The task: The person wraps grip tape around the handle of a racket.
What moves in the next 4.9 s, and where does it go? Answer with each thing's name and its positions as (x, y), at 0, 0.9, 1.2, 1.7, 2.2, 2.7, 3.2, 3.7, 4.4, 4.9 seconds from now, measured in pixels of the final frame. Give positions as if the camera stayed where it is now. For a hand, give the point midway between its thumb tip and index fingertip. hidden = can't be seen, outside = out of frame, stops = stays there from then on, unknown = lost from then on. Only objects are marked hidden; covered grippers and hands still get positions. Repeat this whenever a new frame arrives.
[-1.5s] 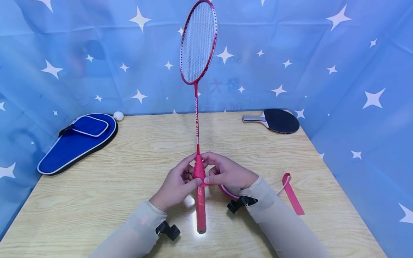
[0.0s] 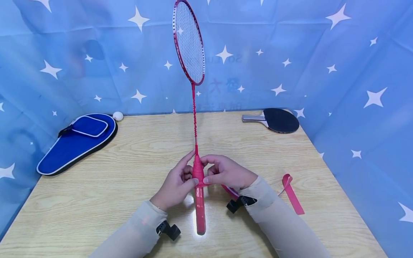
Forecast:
right hand: (203, 174) (202, 175) (203, 174) (203, 174) (201, 175) (199, 171) (200, 162) stops

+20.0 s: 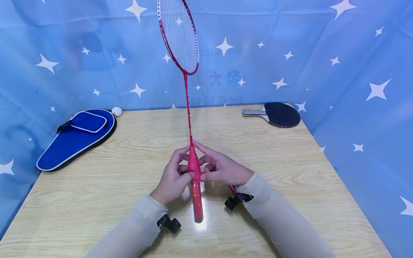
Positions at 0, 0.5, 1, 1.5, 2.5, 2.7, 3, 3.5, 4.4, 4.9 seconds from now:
red grip tape: (197, 176) (199, 173) (198, 175) (199, 176) (198, 171) (198, 172) (199, 173) (199, 174) (208, 176) (198, 175)
right hand: (201, 159) (201, 159) (202, 158) (202, 159) (201, 156) (201, 157) (202, 157) (203, 158) (207, 153) (201, 159)

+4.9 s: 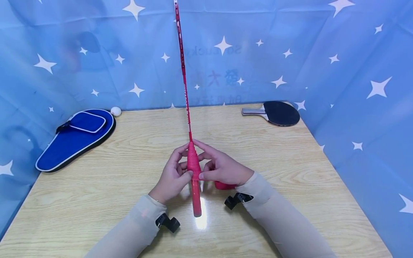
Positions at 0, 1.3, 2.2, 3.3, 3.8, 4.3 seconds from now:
red badminton racket: (188, 108) (199, 113) (197, 110) (195, 108) stops
red grip tape: (197, 175) (204, 193) (201, 194) (208, 188) (207, 182) (202, 181)
left hand: (196, 158) (207, 163) (204, 160) (202, 158) stops
right hand: (200, 158) (203, 148) (204, 150) (217, 193) (217, 183) (213, 181)

